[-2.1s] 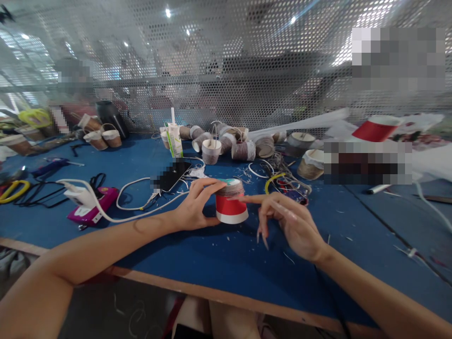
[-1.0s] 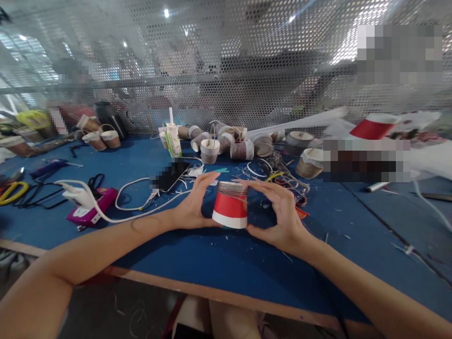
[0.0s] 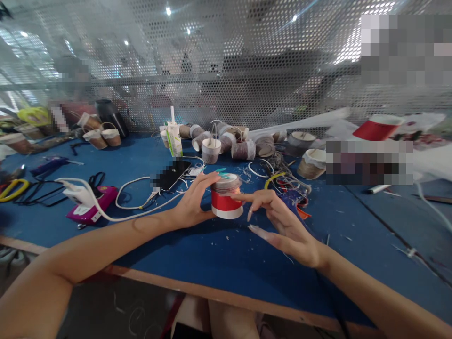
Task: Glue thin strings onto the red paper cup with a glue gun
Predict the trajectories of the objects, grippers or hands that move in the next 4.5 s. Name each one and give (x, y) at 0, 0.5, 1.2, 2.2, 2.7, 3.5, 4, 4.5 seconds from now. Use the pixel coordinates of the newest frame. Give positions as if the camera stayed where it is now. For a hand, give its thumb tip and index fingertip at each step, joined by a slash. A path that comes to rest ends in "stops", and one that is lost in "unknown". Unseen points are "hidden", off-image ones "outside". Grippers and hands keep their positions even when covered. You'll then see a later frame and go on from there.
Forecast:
red paper cup wrapped with twine: (227, 197) (226, 196) (227, 200) (226, 196) (221, 186) (220, 185) (221, 187) (228, 213)
blue hot glue gun: (291, 202) (291, 202) (291, 202) (291, 202) (291, 202) (296, 194) (299, 197) (310, 177)
left hand: (223, 209)/(220, 177) (224, 209)/(220, 176) (225, 214)/(223, 181) (224, 209)/(220, 176) (222, 201)/(210, 168) (221, 198)/(209, 168) (219, 199)/(210, 170) (222, 232)/(226, 191)
right hand: (259, 229)/(252, 215) (284, 204)/(272, 206) (264, 223)/(254, 226) (273, 223)/(261, 220) (283, 183)/(287, 179) (290, 201)/(305, 198) (272, 196)/(274, 210) (284, 180)/(282, 190)

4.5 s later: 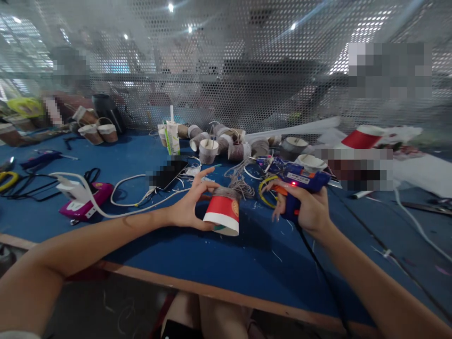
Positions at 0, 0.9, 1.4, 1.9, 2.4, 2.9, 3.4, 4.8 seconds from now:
red paper cup wrapped with twine: (223, 212) (250, 173) (248, 173) (219, 186) stops
blue hot glue gun: (301, 180) (356, 173) (359, 179) (290, 201) (283, 208) stops
left hand: (216, 230)/(222, 191) (251, 172)/(249, 171) (242, 191)/(244, 151) (218, 201)/(209, 169) (218, 201)/(210, 170) stops
right hand: (278, 182)/(275, 192) (314, 162)/(312, 172) (306, 170)/(301, 181) (258, 201)/(259, 220) (254, 205)/(262, 232) (254, 207)/(263, 233) stops

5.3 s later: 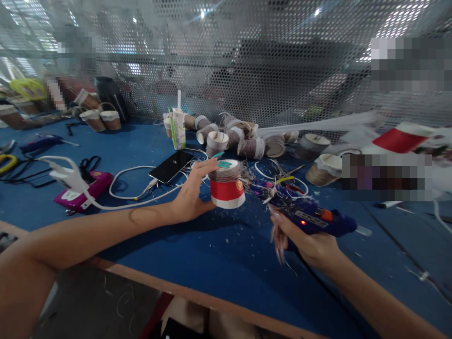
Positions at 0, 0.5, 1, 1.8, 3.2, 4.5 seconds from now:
red paper cup wrapped with twine: (227, 185) (226, 183) (225, 183) (231, 193) stops
blue hot glue gun: (315, 219) (313, 209) (319, 207) (325, 223) stops
left hand: (225, 199)/(221, 167) (224, 198)/(219, 164) (225, 198)/(218, 163) (227, 206)/(228, 175) (227, 216)/(233, 177) (229, 211)/(229, 174)
right hand: (270, 212)/(282, 244) (280, 199)/(286, 208) (297, 207)/(330, 224) (288, 218)/(266, 219) (300, 193)/(282, 212) (297, 183)/(289, 203)

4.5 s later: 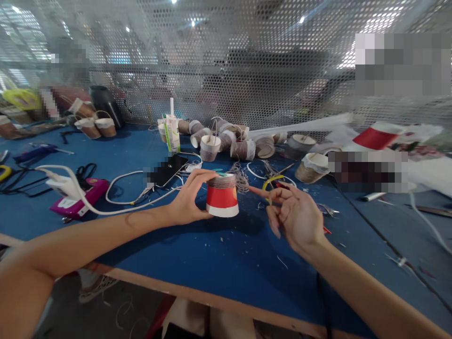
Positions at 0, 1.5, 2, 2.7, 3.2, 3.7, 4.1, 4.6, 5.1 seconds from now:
red paper cup wrapped with twine: (222, 196) (217, 182) stops
left hand: (222, 210)/(220, 175) (264, 217)/(251, 204) (262, 230)/(248, 223) (268, 222)/(269, 209) (193, 159)/(191, 150) (193, 139)/(192, 148) (196, 154)/(189, 156) (201, 159)/(197, 164) (196, 120)/(191, 121)
right hand: (282, 181)/(276, 200) (260, 186)/(263, 202) (248, 200)/(260, 211) (270, 189)/(275, 170) (264, 186)/(269, 176) (263, 186)/(268, 182) (263, 184)/(268, 183) (261, 186)/(262, 186) (261, 185)/(262, 185)

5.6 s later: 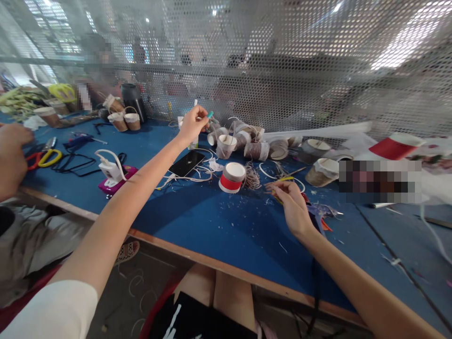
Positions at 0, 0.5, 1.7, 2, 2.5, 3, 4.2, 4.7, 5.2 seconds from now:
tangled bundle of thin twine: (252, 177) (252, 177) (253, 177) (260, 173) (259, 175) (276, 166) (289, 165) (300, 164) (309, 165)
left hand: (210, 113)/(209, 110) (205, 146)/(203, 144) (241, 171)/(248, 166) (249, 163)/(252, 155) (258, 135)/(259, 127) (225, 95)/(230, 89) (218, 92)/(225, 91) (208, 128)/(210, 124) (187, 134)/(188, 127)
right hand: (273, 185)/(274, 185) (273, 184)/(273, 186) (251, 202)/(245, 191) (270, 187)/(271, 180) (244, 152)/(247, 150) (272, 131)/(279, 143) (306, 119)/(300, 130) (321, 118)/(316, 118) unknown

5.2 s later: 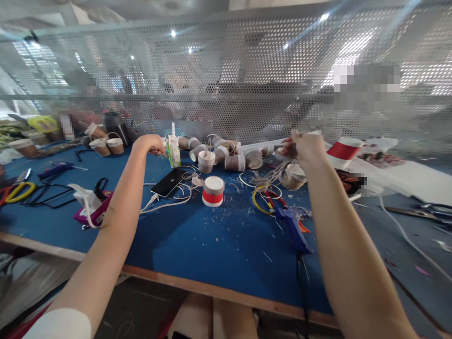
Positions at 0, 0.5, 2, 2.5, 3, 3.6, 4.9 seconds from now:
tangled bundle of thin twine: (274, 171) (255, 175) (271, 174) (270, 177) (268, 179) (260, 178) (252, 179)
left hand: (166, 152)/(166, 147) (233, 157)/(239, 134) (188, 175)/(185, 177) (184, 172)/(177, 175) (185, 172)/(178, 170) (204, 159)/(206, 152) (186, 107)/(195, 108)

